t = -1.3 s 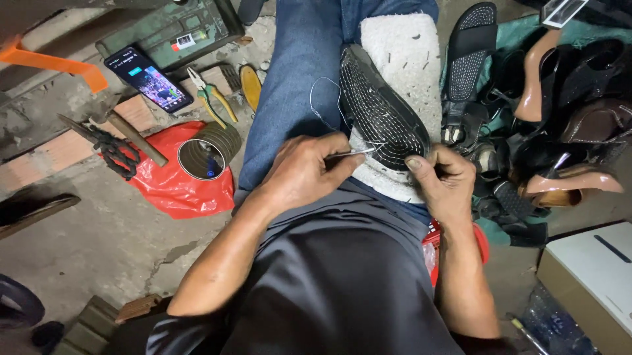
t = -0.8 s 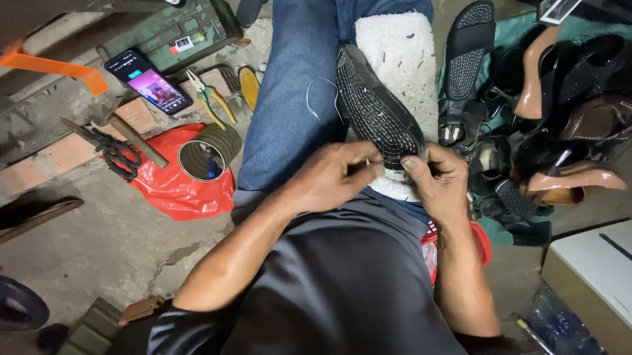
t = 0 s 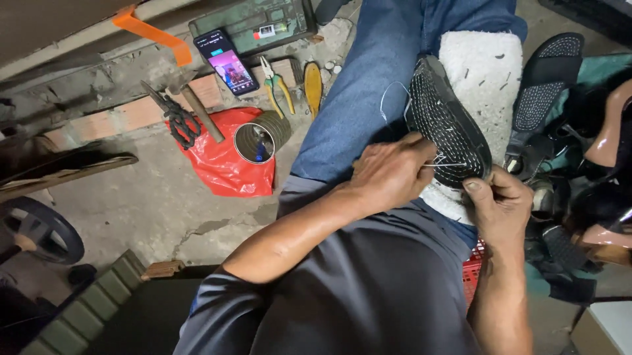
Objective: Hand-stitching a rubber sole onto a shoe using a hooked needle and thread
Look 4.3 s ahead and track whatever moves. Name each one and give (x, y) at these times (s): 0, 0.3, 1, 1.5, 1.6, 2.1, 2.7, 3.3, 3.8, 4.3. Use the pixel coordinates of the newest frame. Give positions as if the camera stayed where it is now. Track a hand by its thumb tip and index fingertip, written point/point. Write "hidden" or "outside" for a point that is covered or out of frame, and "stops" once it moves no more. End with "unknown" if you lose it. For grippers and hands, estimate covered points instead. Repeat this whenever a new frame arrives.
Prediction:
hooked stitching needle: (420, 166) (411, 162) (415, 166) (344, 163) (299, 154) (390, 165) (413, 184) (421, 191) stops
white thread: (384, 103) (385, 105) (385, 104) (389, 154) (367, 154) (366, 123) (424, 163) hidden hidden hidden
left hand: (423, 166)/(423, 166) (417, 164)/(416, 162) (409, 165)/(420, 163) (369, 170)/(346, 181) (321, 154)/(296, 167) (390, 164)/(397, 140) (413, 178)/(419, 173) (417, 183)/(426, 172) stops
right hand: (469, 179)/(485, 203) (468, 180)/(477, 198) (465, 182)/(484, 203) (463, 182)/(483, 203) (462, 183)/(482, 203) (456, 182)/(462, 193) (452, 182)/(462, 195) (450, 182)/(459, 192) (451, 181)/(462, 196) (449, 182)/(466, 198)

